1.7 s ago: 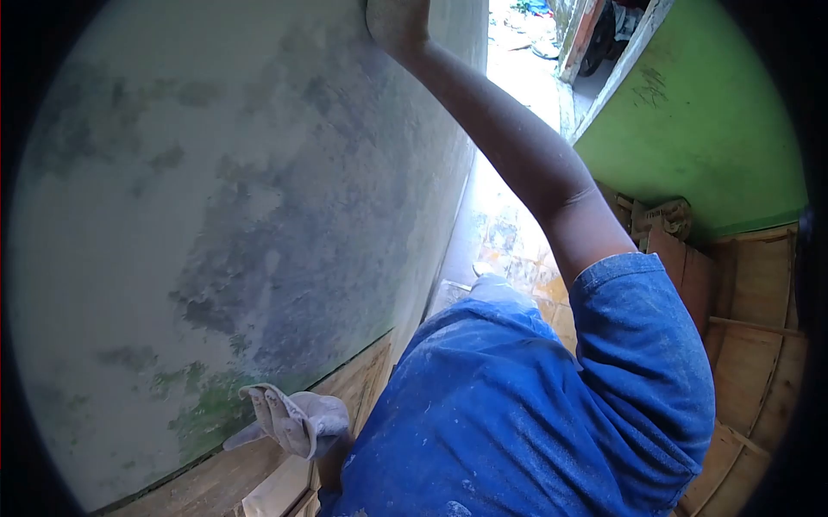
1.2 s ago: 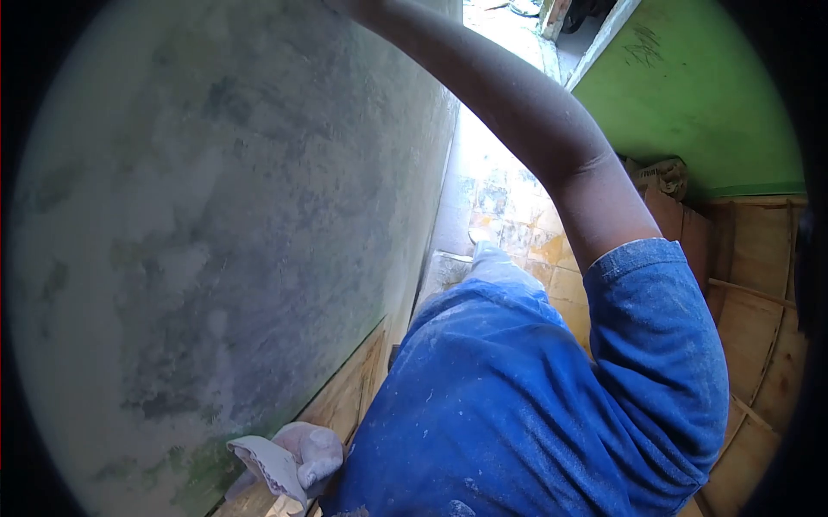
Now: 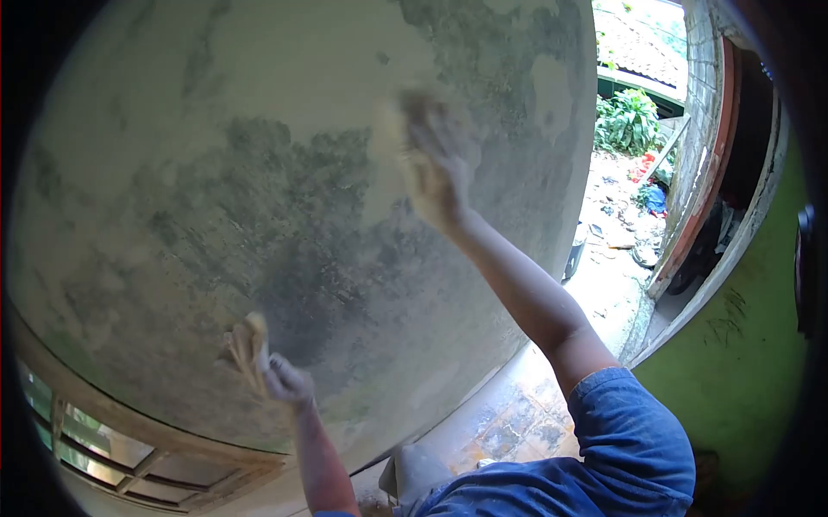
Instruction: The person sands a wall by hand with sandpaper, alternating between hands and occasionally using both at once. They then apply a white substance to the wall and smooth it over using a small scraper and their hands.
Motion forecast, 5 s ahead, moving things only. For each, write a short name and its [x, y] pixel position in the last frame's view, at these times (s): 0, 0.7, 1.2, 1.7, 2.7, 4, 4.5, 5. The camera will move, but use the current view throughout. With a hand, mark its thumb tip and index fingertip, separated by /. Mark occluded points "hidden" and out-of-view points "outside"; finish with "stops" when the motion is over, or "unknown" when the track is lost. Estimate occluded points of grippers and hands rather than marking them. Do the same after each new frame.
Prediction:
rounded dusty sandpaper sheet: [254, 349] [263, 336] [272, 313] [346, 306] [448, 295] [516, 261] [545, 225] [579, 205]
worn speckled sandpaper piece: [417, 119] [566, 353] [574, 200] [555, 94] [590, 66] [585, 177] [588, 179] [598, 213]
left hand: [268, 360]/[249, 335] [282, 340]/[265, 326] [299, 319]/[272, 314] [299, 337]/[275, 338] [461, 294]/[441, 292] [529, 265]/[511, 265] [552, 231]/[544, 230] [590, 210]/[579, 203]
right hand: [402, 161]/[399, 129] [563, 365]/[560, 355] [576, 215]/[574, 204] [541, 108]/[543, 92] [587, 83]/[590, 69] [585, 192]/[586, 175] [599, 175]/[585, 172] [602, 211]/[594, 212]

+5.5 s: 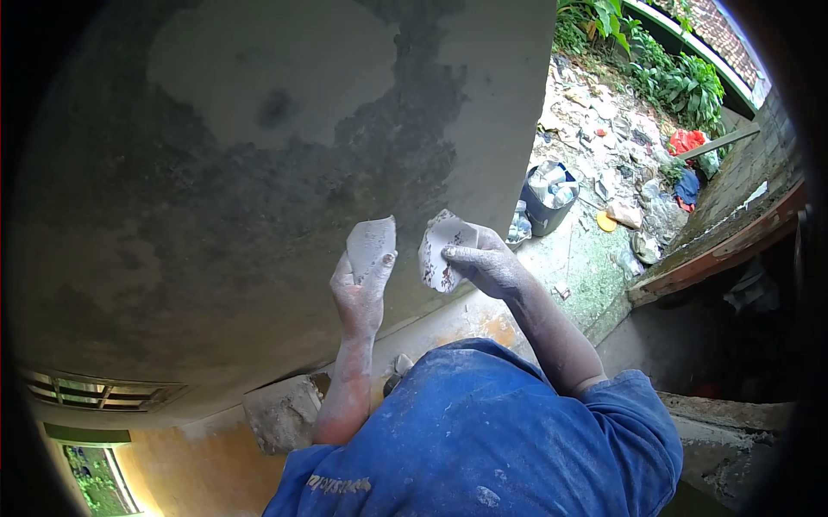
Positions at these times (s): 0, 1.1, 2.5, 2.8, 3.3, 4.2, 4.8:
rounded dusty sandpaper sheet: [371, 246] [306, 300] [206, 295] [194, 240] [219, 216] hidden hidden
worn speckled sandpaper piece: [446, 251] [485, 100] hidden hidden [518, 191] [509, 177] [543, 138]
left hand: [388, 256]/[376, 241] [319, 301]/[300, 291] [224, 286]/[198, 275] [211, 228]/[177, 216] [236, 205]/[211, 188] unknown
right hand: [449, 249]/[434, 233] [487, 110]/[472, 88] [497, 141]/[507, 125] [498, 171]/[511, 156] [501, 188]/[516, 181] [498, 179]/[510, 163] [535, 143]/[544, 132]

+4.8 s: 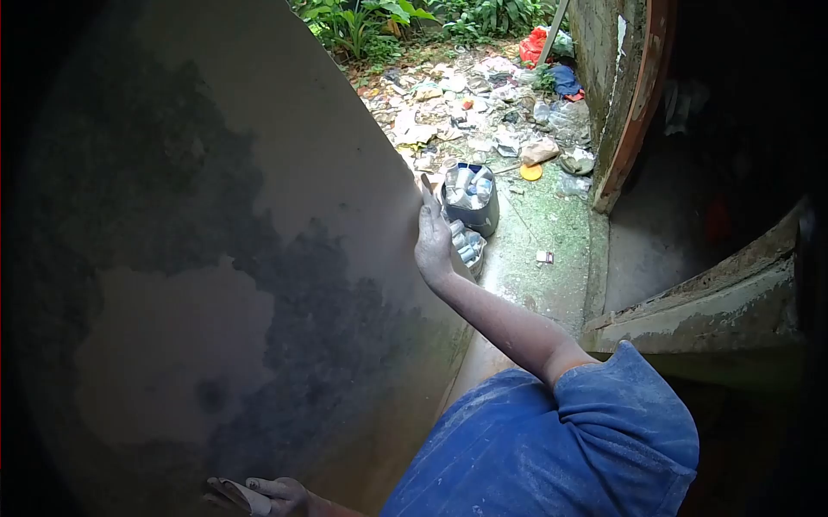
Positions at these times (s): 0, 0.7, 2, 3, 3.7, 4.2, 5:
rounded dusty sandpaper sheet: hidden [244, 494] [363, 496] [388, 488] [270, 293] [269, 315] [153, 326]
worn speckled sandpaper piece: [427, 193] [325, 131] [286, 353] [272, 344] [552, 279] [524, 297] [391, 248]
right hand: [424, 205]/[423, 185] [324, 166]/[318, 124] [303, 335]/[269, 369] [293, 331]/[262, 361] [552, 282]/[556, 280] [523, 303]/[527, 299] [401, 264]/[372, 259]

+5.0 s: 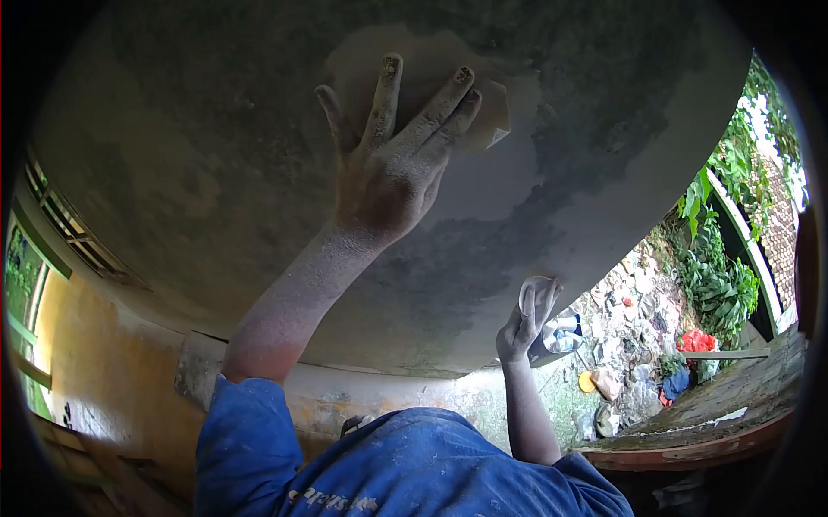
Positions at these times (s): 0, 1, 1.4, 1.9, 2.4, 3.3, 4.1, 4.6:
rounded dusty sandpaper sheet: [476, 116] [469, 169] [496, 179] [423, 124] [397, 157] [488, 121] [524, 184] [515, 192]
left hand: [445, 151]/[481, 119] [471, 241]/[481, 206] [492, 225]/[496, 190] [431, 166]/[425, 156] [407, 159]/[375, 130] [489, 159]/[509, 113] [505, 188]/[530, 154] [503, 195]/[528, 169]
right hand: [526, 306]/[530, 283] [494, 300]/[516, 284] [490, 302]/[511, 287] stops

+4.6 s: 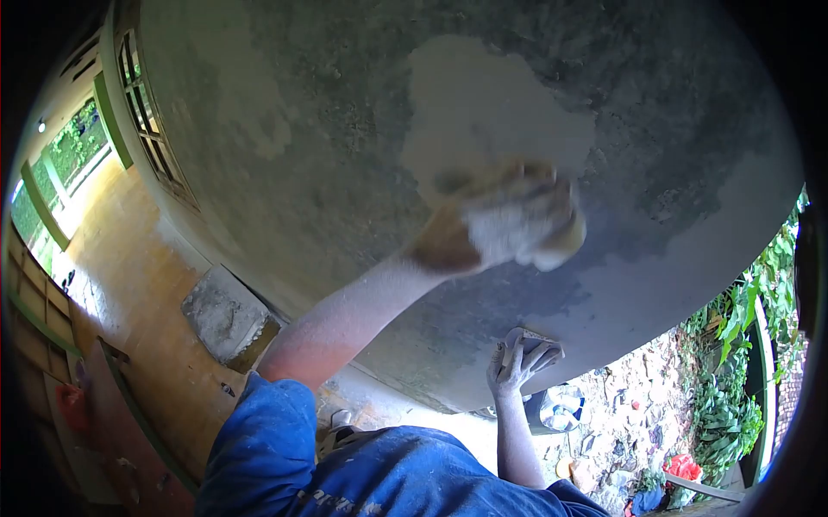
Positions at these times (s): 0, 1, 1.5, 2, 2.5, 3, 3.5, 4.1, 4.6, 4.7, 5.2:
rounded dusty sandpaper sheet: [551, 230] [524, 138] [527, 145] [544, 174] [437, 30] [543, 139] [529, 214] [505, 123] [508, 201] [480, 122] [463, 80]
left hand: [539, 231]/[568, 210] [500, 163]/[517, 128] [484, 144]/[512, 118] [471, 127]/[495, 92] [466, 136]/[477, 80] [469, 142]/[499, 105] [499, 210]/[521, 178] [473, 144]/[488, 114] [485, 196]/[505, 168] [462, 146]/[478, 112] [449, 119]/[455, 81]

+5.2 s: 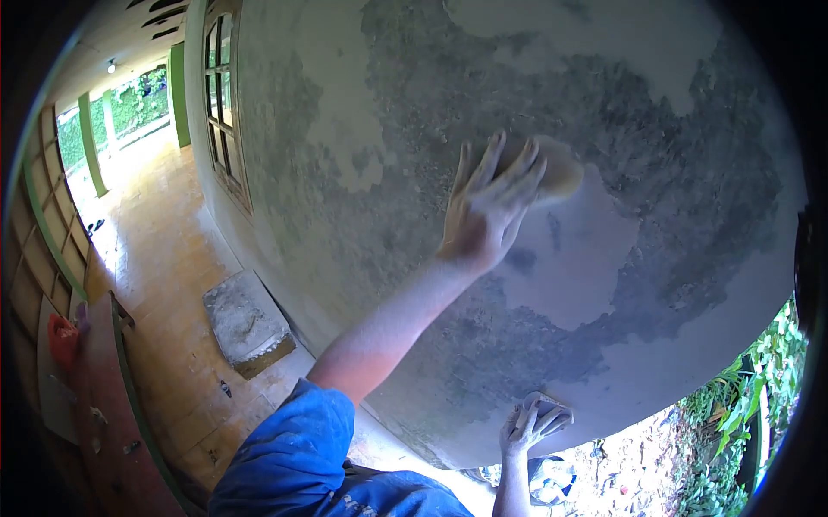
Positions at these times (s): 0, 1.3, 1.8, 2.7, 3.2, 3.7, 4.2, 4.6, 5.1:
rounded dusty sandpaper sheet: [546, 172] [506, 268] [516, 252] [550, 196] [529, 243] [524, 244] [519, 246] [524, 256] [518, 257]
worn speckled sandpaper piece: [549, 410] [549, 412] [550, 411] [549, 410] [566, 407] [585, 391] stops
left hand: [529, 201]/[541, 173] [496, 268]/[514, 252] [507, 262]/[523, 244] [528, 226]/[545, 200] [509, 256]/[532, 231] [511, 250]/[531, 225] [505, 251]/[526, 230] [513, 266]/[528, 237] [510, 269]/[520, 241]
right hand: [519, 408]/[538, 399] [520, 409]/[538, 402] [520, 409]/[538, 399] [518, 408]/[538, 399] [545, 402]/[570, 393] [567, 387]/[581, 373] [561, 388]/[582, 373] [561, 388]/[581, 376] [555, 389]/[579, 380]

